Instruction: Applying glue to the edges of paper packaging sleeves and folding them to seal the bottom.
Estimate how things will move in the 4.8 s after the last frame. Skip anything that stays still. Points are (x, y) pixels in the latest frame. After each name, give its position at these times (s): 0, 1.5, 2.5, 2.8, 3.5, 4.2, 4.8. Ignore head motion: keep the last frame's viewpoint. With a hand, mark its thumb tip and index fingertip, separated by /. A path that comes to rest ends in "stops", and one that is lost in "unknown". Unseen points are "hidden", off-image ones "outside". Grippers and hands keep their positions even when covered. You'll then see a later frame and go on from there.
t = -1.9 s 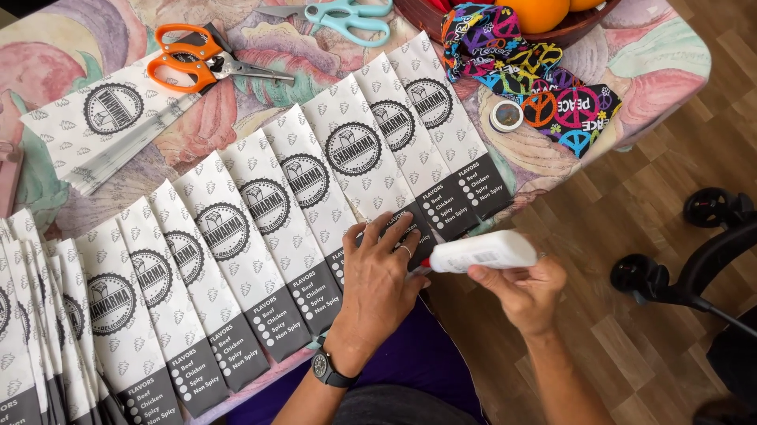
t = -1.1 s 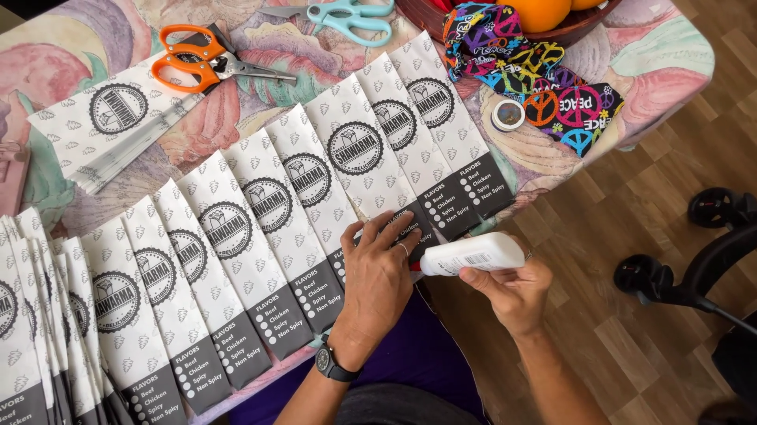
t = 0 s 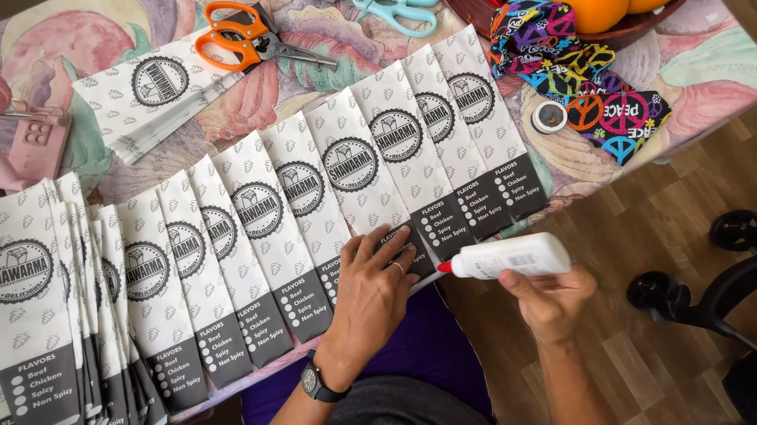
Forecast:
white glue bottle with red tip: (509, 257) (519, 257) (438, 281) (419, 291) (426, 287) (394, 297) (378, 303)
left hand: (413, 271)/(412, 251) (390, 259)/(412, 250) (376, 315)/(365, 265) (382, 318)/(364, 266) (347, 283)/(365, 266) (323, 325)/(314, 297) (325, 334)/(312, 298)
right hand: (505, 273)/(515, 260) (519, 273)/(539, 246) (428, 298)/(440, 274) (409, 309)/(415, 282) (421, 307)/(428, 277) (389, 317)/(393, 294) (375, 323)/(378, 296)

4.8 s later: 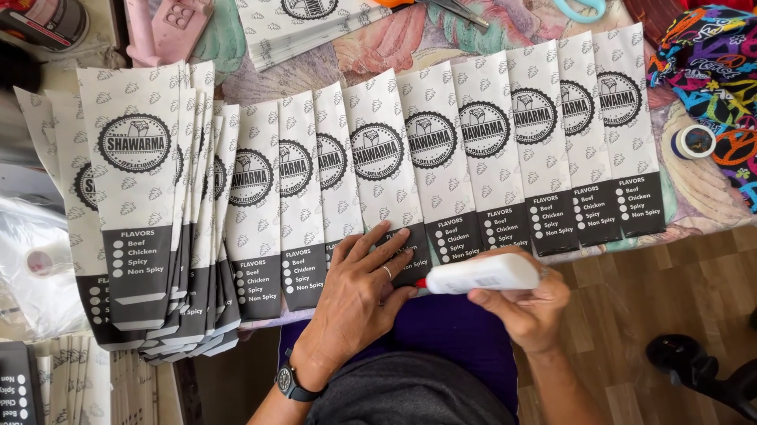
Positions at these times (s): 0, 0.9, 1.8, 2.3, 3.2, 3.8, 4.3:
white glue bottle with red tip: (483, 275) (519, 272) (469, 271) (467, 272) (441, 280) (409, 289) (467, 281)
left hand: (415, 290)/(410, 252) (408, 282)/(412, 253) (362, 285)/(368, 263) (363, 281)/(373, 265) (366, 301)/(358, 275) (345, 283)/(361, 273) (310, 281)/(313, 273)
right hand: (474, 294)/(484, 269) (520, 286)/(533, 263) (466, 288)/(475, 258) (464, 288)/(477, 257) (435, 297)/(443, 277) (401, 306)/(407, 282) (467, 295)/(483, 266)

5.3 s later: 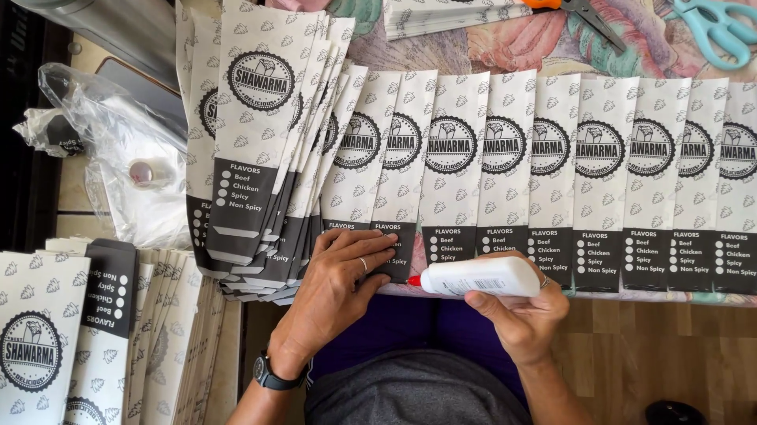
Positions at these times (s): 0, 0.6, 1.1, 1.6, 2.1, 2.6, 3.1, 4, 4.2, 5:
white glue bottle with red tip: (479, 277) (468, 280) (517, 278) (523, 277) (440, 267) (373, 266) (397, 267) (385, 275) (353, 268) outside
left hand: (390, 277)/(397, 251) (359, 273)/(397, 253) (365, 263)/(399, 240) (375, 268)/(409, 241) (336, 273)/(347, 247) (329, 286)/(338, 246) (334, 282)/(337, 247) (307, 264)/(334, 246) (312, 265)/(338, 247) (552, 280)/(570, 280)
right hand: (470, 293)/(482, 269) (458, 295)/(472, 272) (515, 292)/(535, 270) (520, 292)/(539, 271) (435, 284)/(451, 258) (372, 284)/(385, 257) (399, 284)/(414, 257) (386, 290)/(397, 262) (349, 289)/(359, 258) outside

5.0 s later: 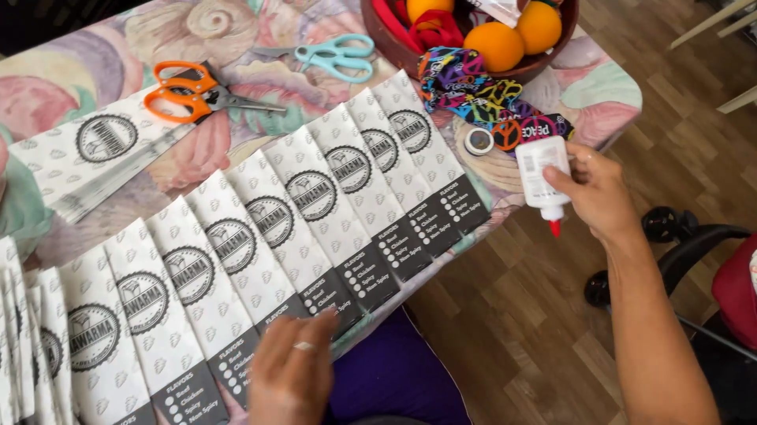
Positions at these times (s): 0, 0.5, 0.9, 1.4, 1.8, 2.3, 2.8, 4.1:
white glue bottle with red tip: (544, 175) (589, 136) stops
black and white shawarma paper sleeve: (427, 153) (427, 153) (466, 143) (460, 138) (458, 139) (459, 139) (459, 142) (476, 131)
black and white shawarma paper sleeve: (396, 175) (396, 175) (396, 175) (396, 175) (396, 175) (396, 175) (396, 175) (428, 154)
left hand: (323, 325)/(332, 319) (495, 248)/(493, 242) (503, 230)/(503, 220) (491, 225)/(483, 230) (479, 222)/(473, 227) (498, 222)/(480, 212) (479, 227)/(479, 214) (446, 251)/(460, 246)
right hand: (547, 173)/(550, 145) (529, 213)/(521, 201) (523, 217)/(517, 210) (514, 210)/(511, 210) (502, 206)/(519, 200) (504, 193)/(515, 187) (489, 208)/(516, 191) (504, 233)/(482, 233)

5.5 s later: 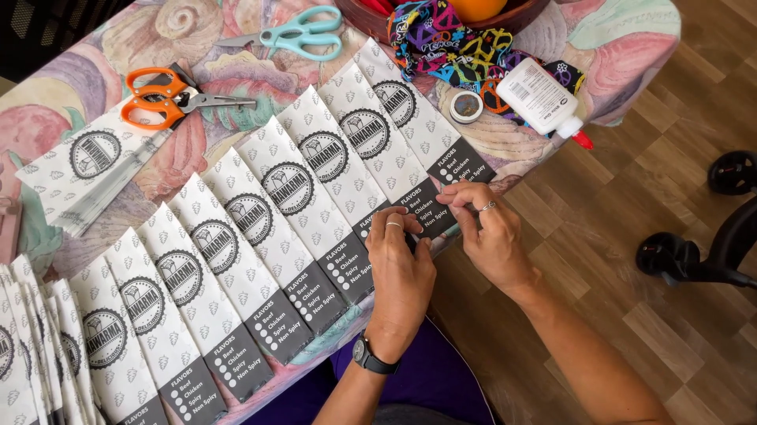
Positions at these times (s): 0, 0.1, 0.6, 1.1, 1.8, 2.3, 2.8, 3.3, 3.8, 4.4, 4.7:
left hand: (426, 241)/(418, 237) (426, 244)/(418, 238) (426, 243)/(420, 237) (432, 235)/(419, 229) (422, 240)/(425, 226) (422, 243)/(422, 227) (431, 240)/(426, 233) (415, 243)/(423, 228) (412, 260)/(424, 231) (389, 281)/(383, 265) (397, 278)/(391, 261)
right hand: (452, 205)/(455, 209) (449, 207)/(454, 208) (426, 223)/(446, 205) (446, 211)/(453, 212) (466, 212)/(457, 208) (468, 211)/(458, 206) (442, 220)/(448, 208) (437, 222)/(451, 202) (482, 205)/(477, 202) (421, 253)/(411, 235) (417, 258)/(403, 245)

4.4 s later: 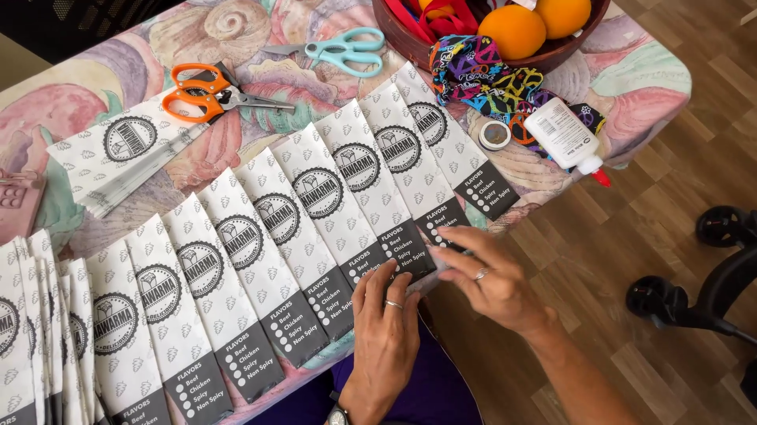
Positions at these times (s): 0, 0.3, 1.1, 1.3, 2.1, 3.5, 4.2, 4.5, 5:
black and white shawarma paper sleeve: (371, 194) (376, 192) (377, 192) (377, 191) (378, 192) (378, 193) (419, 163) stops
black and white shawarma paper sleeve: (332, 218) (332, 218) (332, 218) (332, 218) (332, 218) (332, 218) (334, 218) (352, 211) (354, 209)
left hand: (411, 292)/(408, 276) (418, 291)/(413, 273) (410, 280)/(412, 285) (410, 275)/(407, 287) (413, 274)/(405, 269) (401, 287)/(408, 275) (378, 315)/(374, 300) (396, 306)/(392, 299) (389, 299)/(392, 301)
right hand: (444, 268)/(438, 249) (438, 272)/(429, 258) (442, 260)/(438, 264) (436, 260)/(441, 263) (436, 251)/(434, 245) (446, 258)/(427, 244) (394, 301)/(385, 282) (418, 287)/(410, 277) (418, 281)/(415, 281)

